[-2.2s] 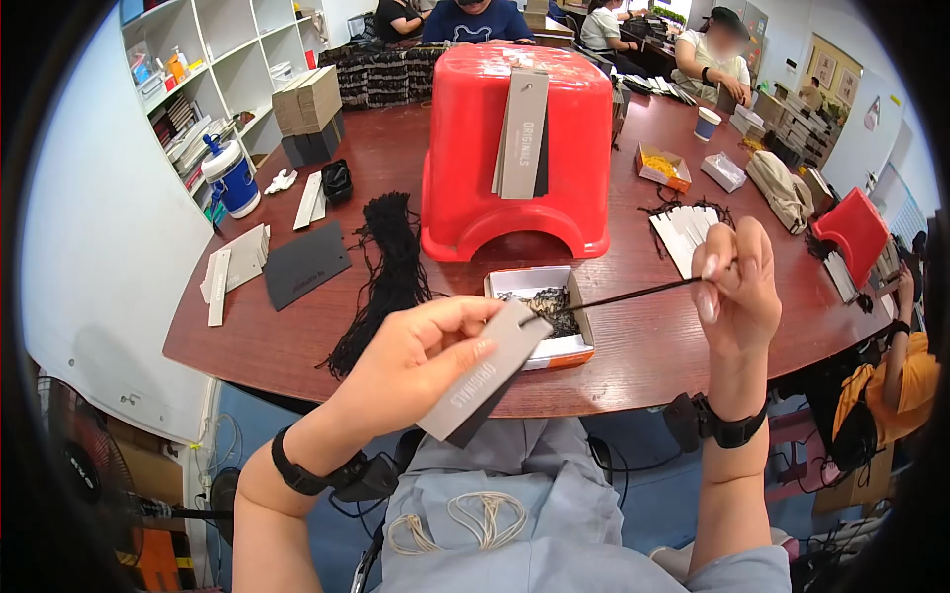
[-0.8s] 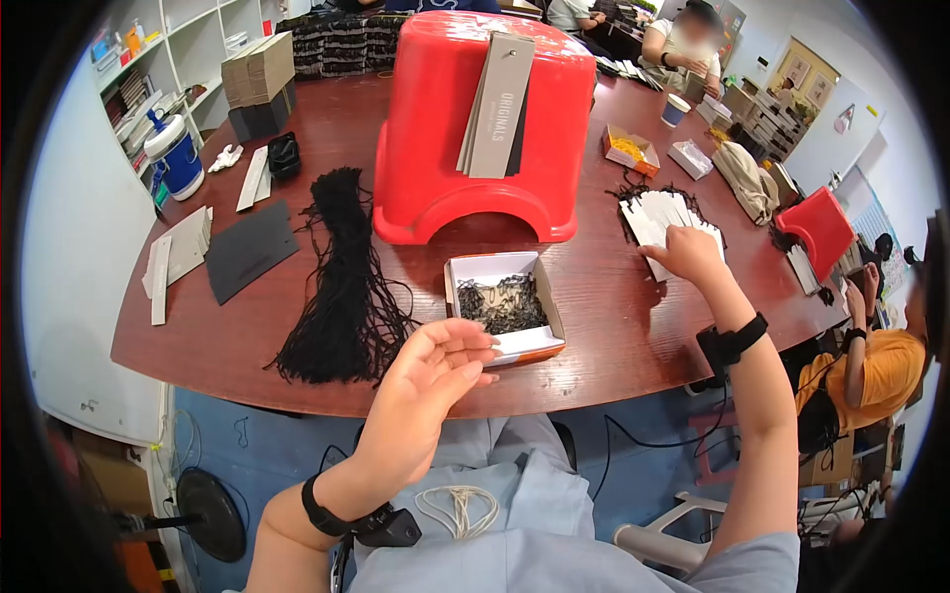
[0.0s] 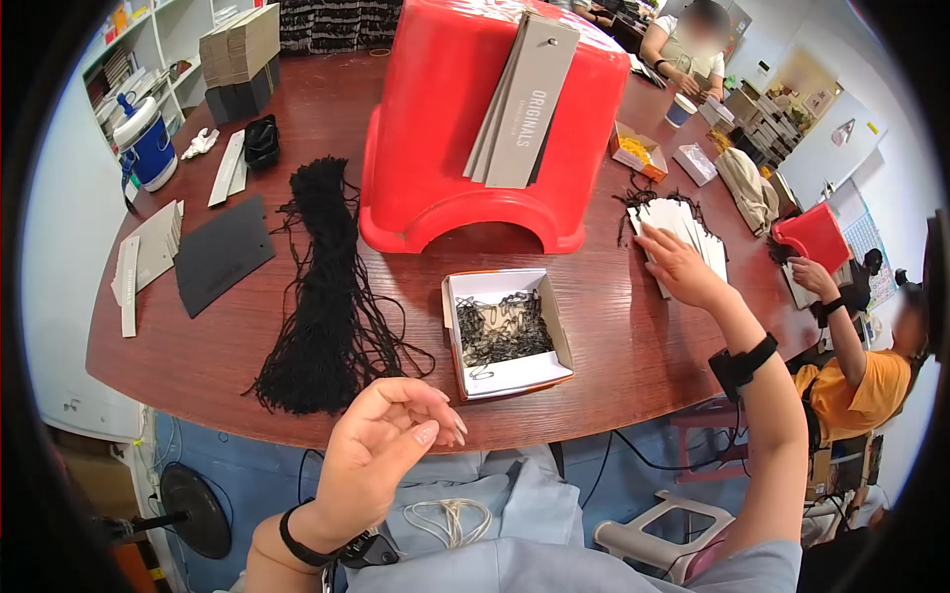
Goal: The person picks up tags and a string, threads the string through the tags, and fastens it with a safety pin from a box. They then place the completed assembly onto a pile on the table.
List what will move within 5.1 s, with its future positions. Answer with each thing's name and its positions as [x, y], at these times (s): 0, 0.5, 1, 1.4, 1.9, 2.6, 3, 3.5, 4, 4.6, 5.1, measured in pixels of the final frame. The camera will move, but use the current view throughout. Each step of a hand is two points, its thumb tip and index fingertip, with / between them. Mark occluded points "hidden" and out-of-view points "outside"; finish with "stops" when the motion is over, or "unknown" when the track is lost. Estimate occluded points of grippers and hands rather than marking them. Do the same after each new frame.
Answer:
black string: hidden hidden hidden hidden [405, 307] [582, 408] [553, 394] [523, 421] [469, 355] [498, 386] [516, 385]
small safety pin: hidden hidden hidden hidden hidden hidden hidden hidden hidden [536, 333] [546, 362]
left hand: [431, 425]/[434, 398] [432, 430]/[442, 404] [407, 432]/[420, 413] [346, 331]/[352, 299] [405, 288]/[397, 282] [529, 475]/[539, 471] [544, 434]/[534, 395] [535, 404]/[552, 391] [459, 377]/[472, 347] [506, 376]/[508, 366] [521, 387]/[521, 379]
right hand: [650, 262]/[641, 239] [623, 204]/[614, 188] [652, 243]/[642, 216] [638, 266]/[626, 229] [620, 357]/[607, 315] [618, 354]/[565, 350] [536, 411]/[528, 419] [510, 450]/[517, 458] [533, 347]/[529, 323] [555, 334]/[548, 319] [566, 377]/[574, 369]

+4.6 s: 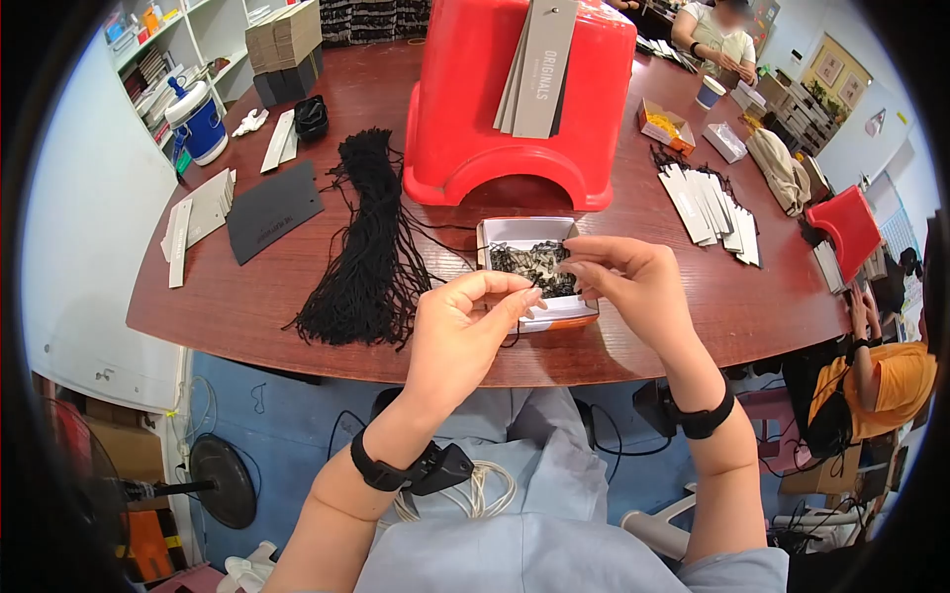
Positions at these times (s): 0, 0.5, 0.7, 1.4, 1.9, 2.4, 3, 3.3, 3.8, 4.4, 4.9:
black string: [522, 307] [539, 302] [539, 300] [535, 310] [560, 353] [558, 320] [572, 337] [551, 335] [533, 353] [579, 378] [561, 350]
small safety pin: [561, 265] [566, 277] [559, 284] [562, 293] [560, 341] [564, 304] [573, 330] [582, 325] hidden hidden hidden
left hand: [530, 297]/[533, 289] [543, 303]/[543, 299] [542, 301]/[541, 293] [537, 322]/[546, 312] [557, 358]/[570, 363] [549, 340]/[556, 326] [566, 353]/[579, 334] [559, 349]/[564, 324] [536, 349]/[540, 305] [558, 375]/[571, 365] [557, 364]/[560, 349]
right hand: [578, 265]/[572, 253] [586, 297]/[591, 282] [579, 301]/[587, 287] [585, 309]/[580, 281] [582, 351]/[580, 346] [578, 315]/[583, 311] [586, 329]/[607, 299] [602, 319]/[632, 284] [587, 327]/[614, 316] [580, 338]/[606, 301] [586, 319]/[585, 270]

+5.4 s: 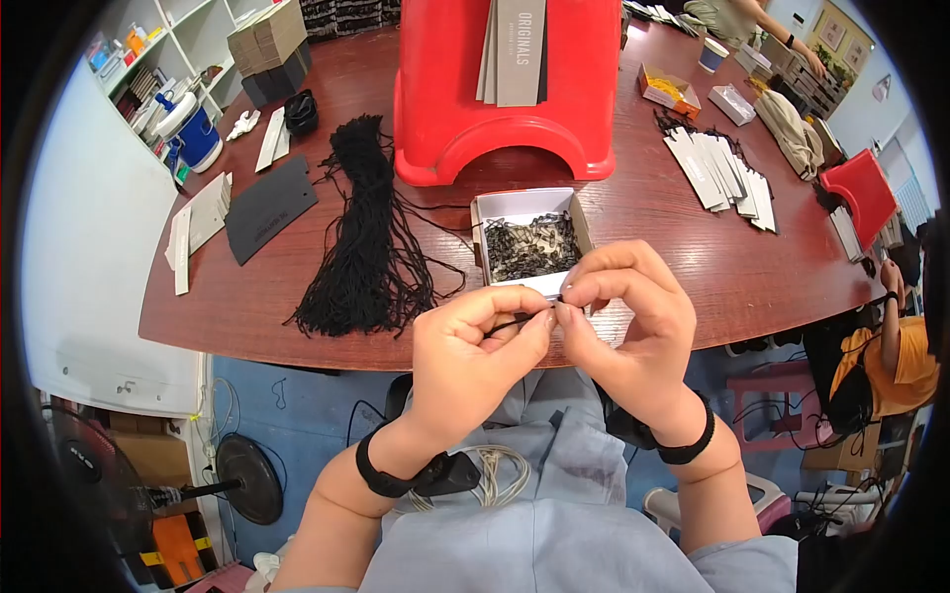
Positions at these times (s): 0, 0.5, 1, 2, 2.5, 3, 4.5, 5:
black string: [522, 317] [577, 345] [579, 348] [563, 345] [560, 334] [554, 333] [571, 368] [608, 277]
left hand: [546, 317]/[547, 303] [549, 336]/[565, 328] [555, 336]/[572, 336] [548, 355]/[550, 334] [539, 355]/[543, 333] [531, 351]/[534, 328] [541, 368]/[549, 354] [602, 296]/[603, 286]
right hand: [563, 319]/[573, 299] [590, 339]/[595, 333] [607, 353]/[593, 350] [594, 341]/[581, 339] [589, 329]/[567, 310] [576, 321]/[544, 320] [585, 386]/[602, 380] [624, 291]/[564, 253]

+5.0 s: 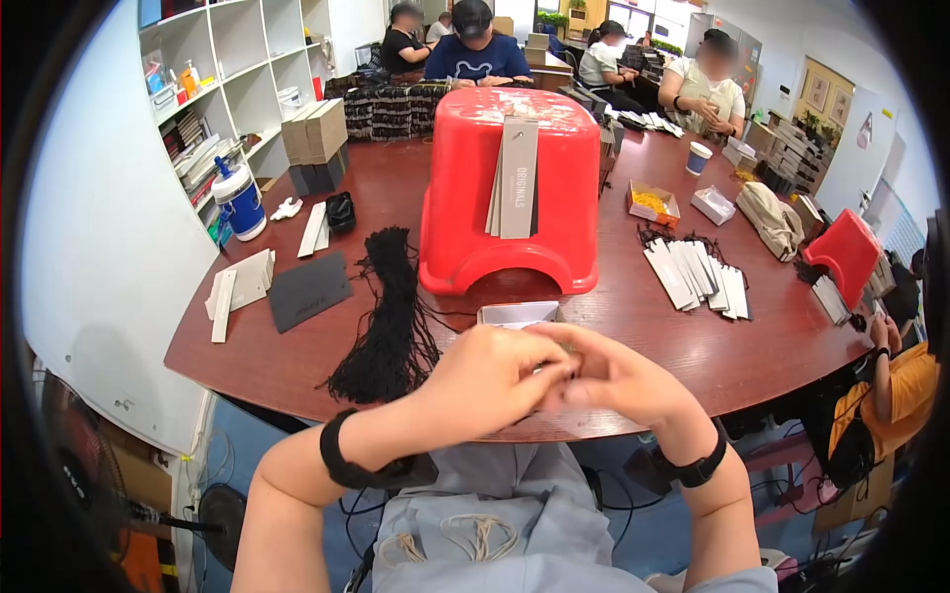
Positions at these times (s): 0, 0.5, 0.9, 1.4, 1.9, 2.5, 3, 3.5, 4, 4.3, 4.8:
gray ORIGINALS tag set: [518, 179] [518, 179] [537, 183] [521, 186] [521, 184] [520, 185] [515, 188] [511, 187] [492, 228] [491, 243] [509, 350]
black string: [561, 360] [585, 180] [571, 191] [550, 136] [539, 127] [537, 132] [529, 151] [534, 154] [536, 184] [523, 212] [550, 268]
left hand: [558, 374]/[562, 368] [497, 222]/[494, 210] [516, 205]/[505, 203] [514, 172]/[519, 187] [509, 173]/[512, 196] [511, 175]/[513, 184] [511, 164]/[511, 153] [505, 164]/[510, 144] [496, 209]/[505, 192] [494, 224]/[502, 206] [519, 314]/[527, 293]
right hand: [565, 365]/[533, 345] [577, 186]/[566, 197] [559, 200]/[562, 202] [541, 147]/[541, 165] [537, 142]/[546, 160] [542, 120]/[544, 142] [535, 163]/[549, 177] [550, 172]/[532, 164] [531, 138]/[522, 152] [568, 121]/[558, 137] [563, 280]/[545, 231]

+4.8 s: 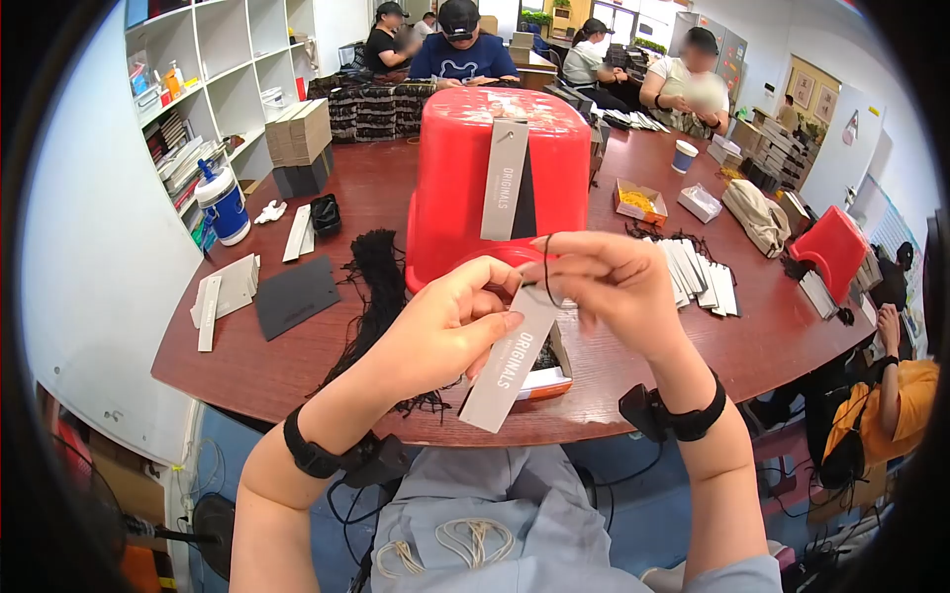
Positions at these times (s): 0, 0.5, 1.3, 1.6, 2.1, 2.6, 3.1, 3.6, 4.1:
gray ORIGINALS tag set: [509, 357] [524, 419] [652, 260] [654, 279] [635, 286] stops
black string: [546, 271] [581, 317] [622, 217] [628, 242] hidden hidden hidden hidden hidden
black string: hidden hidden hidden hidden [448, 363] [464, 335] [512, 355] stops
left hand: [516, 319]/[523, 297] [517, 400]/[521, 383] [457, 342]/[463, 329] [393, 344]/[395, 333] [435, 365]/[436, 353] [461, 331]/[454, 328] [511, 362]/[511, 357] [512, 356]/[510, 352] [509, 354]/[507, 349]
right hand: [560, 283]/[541, 234] [638, 238]/[643, 233] [666, 268]/[669, 278] [674, 276]/[681, 273] [632, 292]/[631, 290] [574, 318]/[571, 310] [534, 349]/[534, 340] [533, 344]/[535, 345] [530, 352]/[533, 349]

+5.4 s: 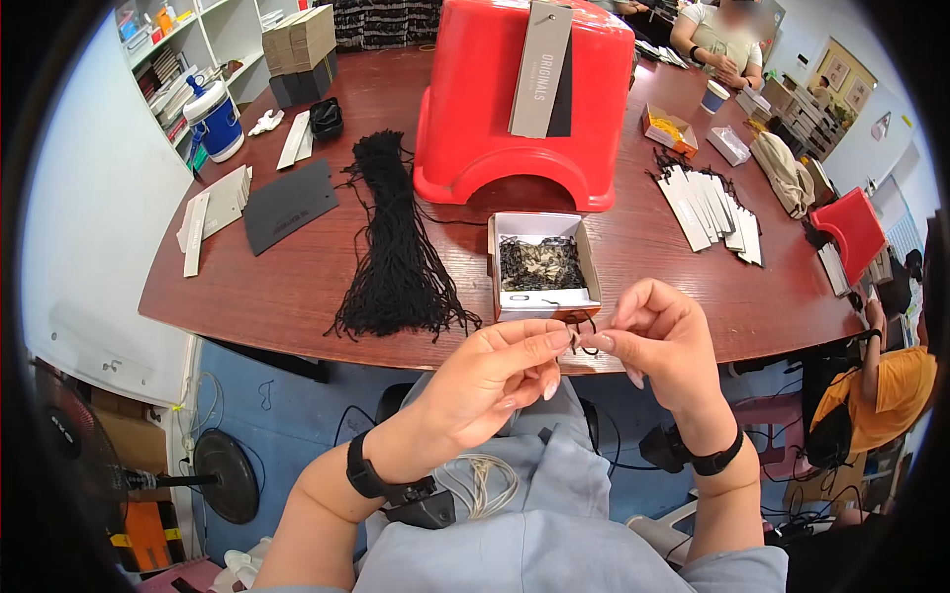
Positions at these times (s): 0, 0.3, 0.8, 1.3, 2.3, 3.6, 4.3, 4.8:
black string: [585, 337] [568, 324] [565, 306] [597, 303] [567, 335] [565, 324] [579, 330] [593, 323]
small safety pin: [573, 339] [566, 310] [573, 324] [577, 331] [570, 323] [552, 314] [578, 322] [570, 307]
left hand: [553, 336]/[577, 337] [553, 300]/[579, 302] [552, 317]/[566, 317] [562, 334]/[573, 319] [558, 340]/[565, 317] [541, 331]/[553, 324] [564, 318]/[580, 316] [562, 310]/[572, 311]
right hand: [602, 341]/[611, 326] [595, 370]/[618, 352] [609, 364]/[605, 345] [638, 312]/[635, 294] [589, 331]/[572, 328] [609, 326]/[613, 295] [584, 333]/[587, 317] [638, 318]/[632, 293]

